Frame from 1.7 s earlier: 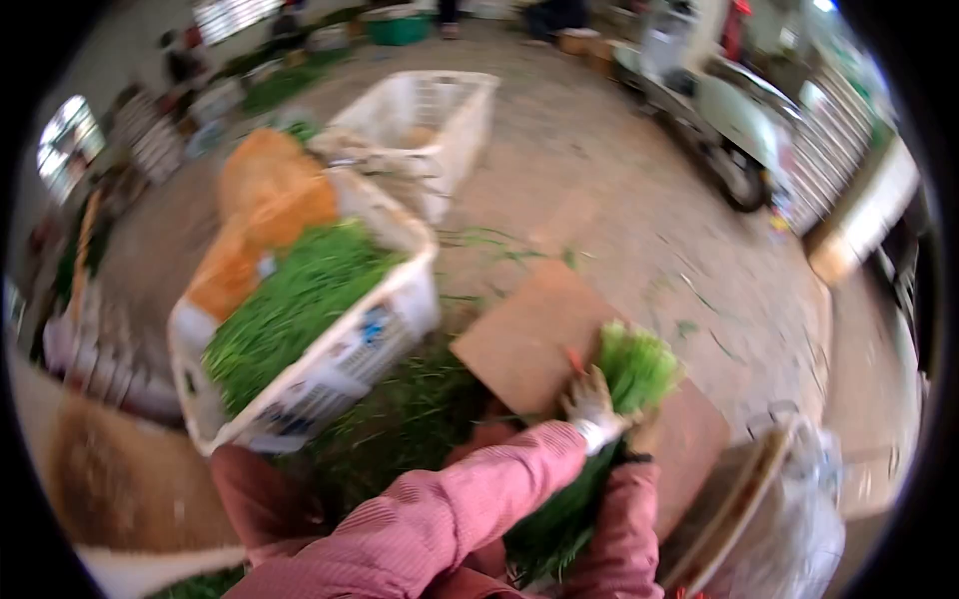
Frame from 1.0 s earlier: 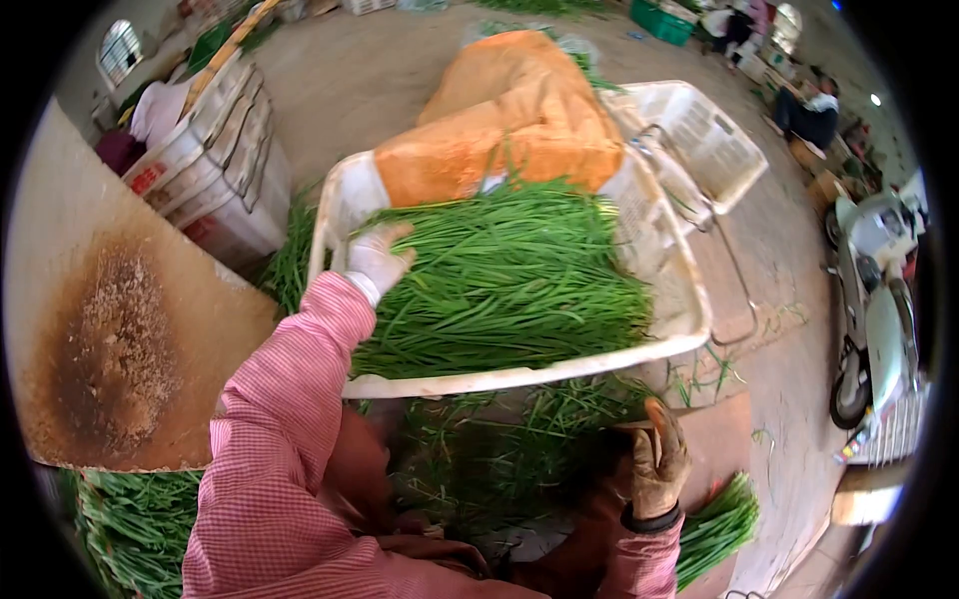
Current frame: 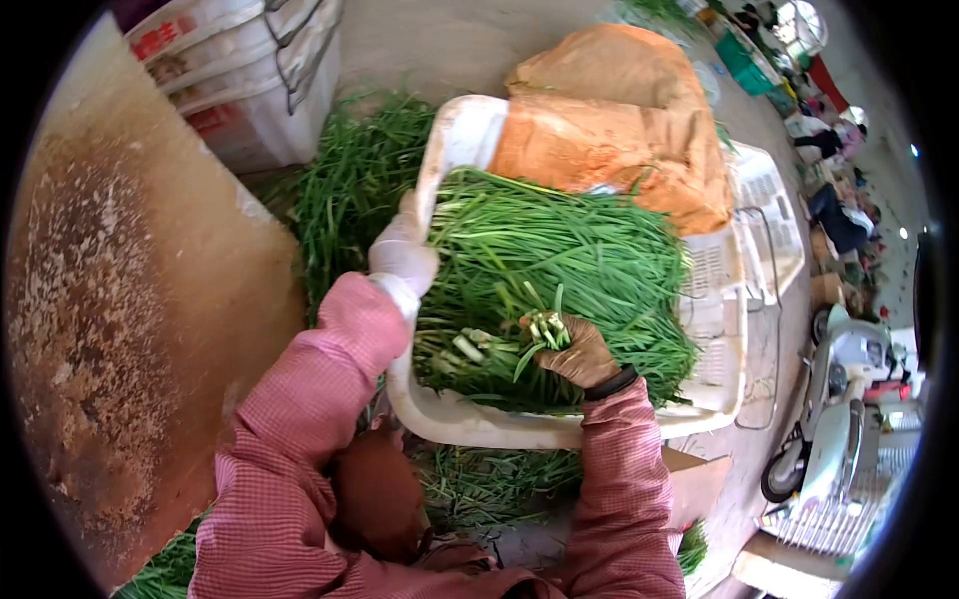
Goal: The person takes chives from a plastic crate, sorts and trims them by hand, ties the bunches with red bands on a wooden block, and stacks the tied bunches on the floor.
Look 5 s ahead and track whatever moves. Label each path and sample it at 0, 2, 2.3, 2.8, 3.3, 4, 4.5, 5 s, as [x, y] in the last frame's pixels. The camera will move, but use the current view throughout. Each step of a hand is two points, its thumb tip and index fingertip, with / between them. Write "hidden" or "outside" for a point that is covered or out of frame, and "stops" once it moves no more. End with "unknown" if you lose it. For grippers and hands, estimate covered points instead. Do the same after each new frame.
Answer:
handful of green chives: [542, 332] hidden hidden outside outside outside outside outside
left hand: [424, 247]/[413, 193] [736, 470]/[777, 265] unknown

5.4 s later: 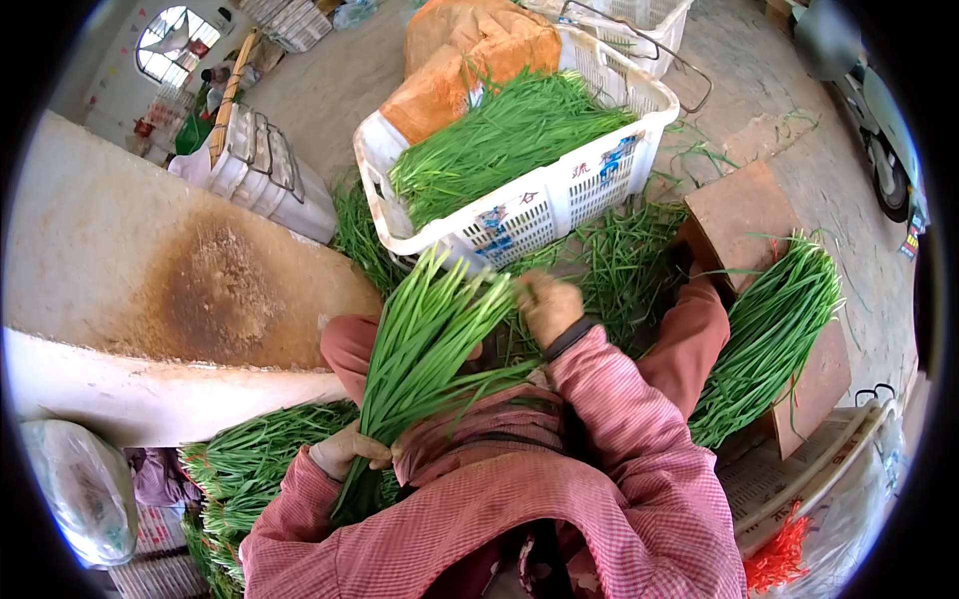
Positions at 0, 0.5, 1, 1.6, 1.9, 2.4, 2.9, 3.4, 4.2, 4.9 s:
handful of green chives: [415, 356] [384, 296] [473, 362] [466, 364] [467, 364] [467, 360] [463, 361] [466, 363] [466, 365] [472, 370]
left hand: [385, 459]/[400, 441] [372, 407]/[384, 375] [423, 421]/[401, 343] [467, 419]/[469, 390] [466, 422]/[466, 396] [456, 403]/[465, 388] [444, 387]/[461, 381] [441, 390]/[458, 385] [444, 394]/[466, 392] [466, 431]/[480, 398]
right hand: [520, 290]/[524, 283] [508, 322]/[480, 339] [524, 255]/[455, 266] [546, 358]/[532, 371] [640, 275]/[627, 272] [599, 224]/[595, 226] [507, 341]/[507, 329] [660, 225]/[664, 212] [496, 278]/[502, 265] [564, 257]/[572, 282]

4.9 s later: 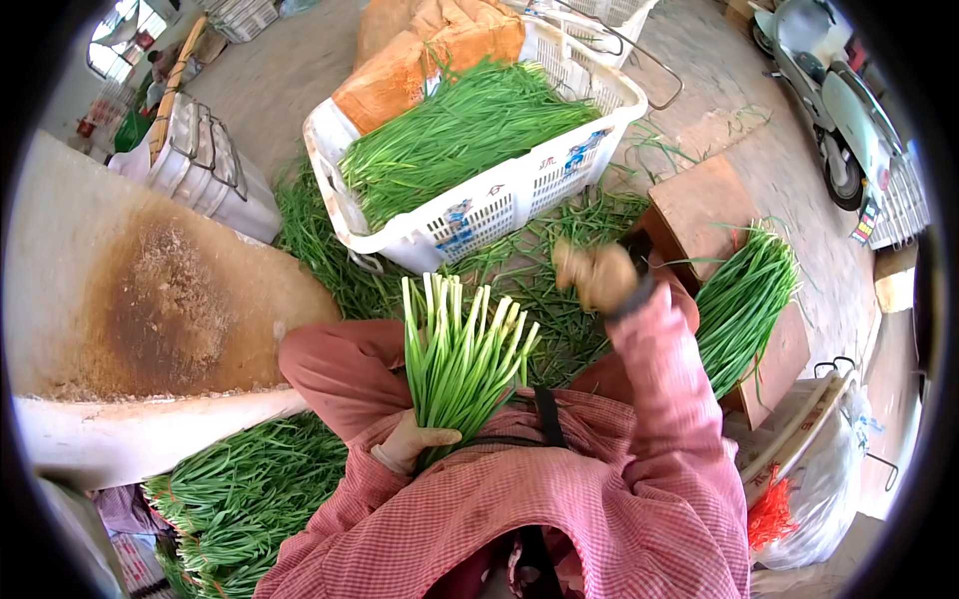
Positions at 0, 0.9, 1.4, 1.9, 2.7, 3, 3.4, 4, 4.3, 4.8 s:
handful of green chives: [457, 374] [456, 376] [471, 380] [473, 372] [483, 385] [478, 378] [466, 401] [446, 396] [450, 391] [452, 404]
left hand: [460, 439]/[467, 403] [440, 436]/[461, 406] [468, 456]/[486, 410] [498, 377]/[515, 345] [505, 376]/[538, 346] [443, 318]/[530, 331] [501, 359]/[524, 346] [476, 330]/[493, 314] [477, 339]/[499, 319] [504, 365]/[514, 349]
right hand: [553, 253]/[559, 278] [605, 242]/[595, 246] [499, 364]/[459, 317] [490, 304]/[476, 283] [514, 329]/[495, 291] [574, 239]/[568, 233] [470, 313]/[458, 278] [470, 395]/[461, 380] [486, 372]/[479, 323] [477, 310]/[466, 271]

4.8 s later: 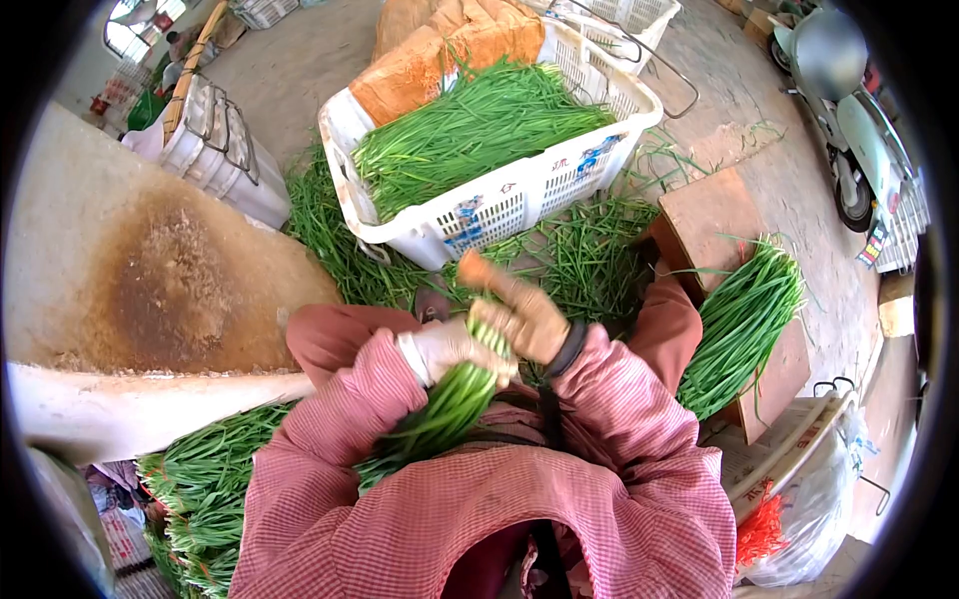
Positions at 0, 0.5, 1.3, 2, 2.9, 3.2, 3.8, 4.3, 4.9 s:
handful of green chives: [453, 397] [264, 128] [395, 305] [230, 291] [536, 313] [551, 326] [575, 332] [587, 335] [591, 336]
left hand: [507, 360]/[517, 346] outside [499, 417]/[500, 415] [161, 296]/[160, 229] [535, 270]/[501, 201] [473, 197]/[503, 210] [492, 271]/[508, 246] [226, 208]/[220, 203] [598, 311]/[608, 271]
right hand: [483, 304]/[474, 265] [557, 326]/[566, 317] [514, 340]/[506, 313] [318, 316]/[259, 202] [544, 371]/[582, 300] [557, 373]/[589, 322] [568, 385]/[576, 314] [588, 386]/[576, 325] [607, 364]/[648, 299]

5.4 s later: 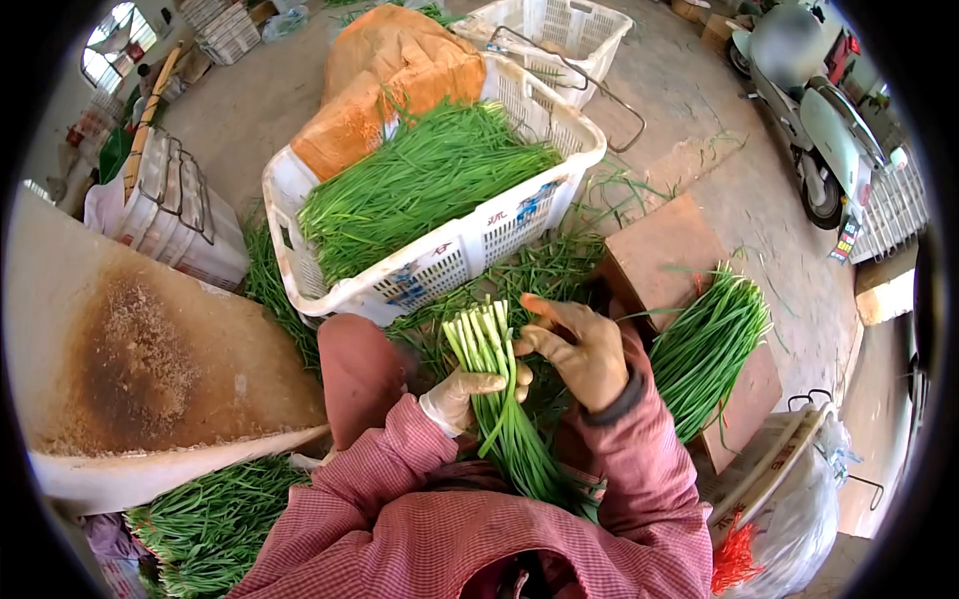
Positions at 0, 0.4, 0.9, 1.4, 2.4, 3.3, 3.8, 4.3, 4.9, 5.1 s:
handful of green chives: [502, 404] [496, 387] [492, 398] [484, 403] [765, 371] hidden hidden hidden hidden hidden
large bunch of green chives: [709, 349] [709, 349] [709, 349] [709, 349] [709, 349] [698, 344] [700, 363] stops
red tie band: [700, 283] [700, 283] [700, 283] [700, 283] [700, 283] [700, 283] [700, 283] [700, 283] [734, 405] [728, 401]
left hand: [501, 384]/[522, 354] [504, 363]/[520, 333] [501, 372]/[504, 333] [485, 368]/[497, 335] [763, 302]/[728, 248] [738, 343]/[712, 286] stops
right hand: [532, 339]/[528, 319] [560, 263]/[558, 264] [505, 305]/[499, 299] [563, 255]/[562, 252] [759, 356]/[773, 354] [727, 340]/[730, 340] [724, 410]/[723, 406] [711, 367]/[713, 358] [710, 414]/[712, 412] [703, 417]/[702, 417]

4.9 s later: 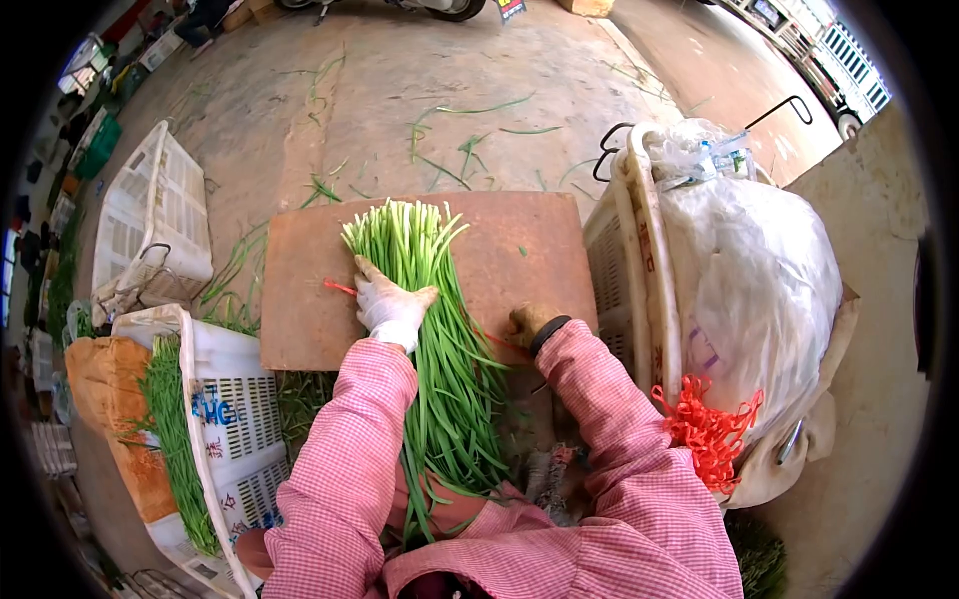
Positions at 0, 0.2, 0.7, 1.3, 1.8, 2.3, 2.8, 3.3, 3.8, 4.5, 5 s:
large bunch of green chives: [431, 338] [432, 339] [431, 333] [429, 333] [431, 334] [433, 333] [417, 330] [406, 318] [406, 318] [420, 324] [419, 337]
red tie band: [494, 338] [488, 339] [491, 339] [466, 248] [466, 255] [459, 252] [436, 226] [444, 230] [427, 256] [350, 277] [347, 282]
right hand: [512, 336]/[516, 326] [512, 341]/[515, 337] [517, 307]/[514, 302] [487, 239]/[488, 236] [481, 249]/[487, 251] [471, 241]/[478, 241] [444, 243]/[443, 235] [450, 238]/[444, 233] [434, 257]/[428, 251] [371, 280]/[373, 279] [371, 281]/[374, 282]

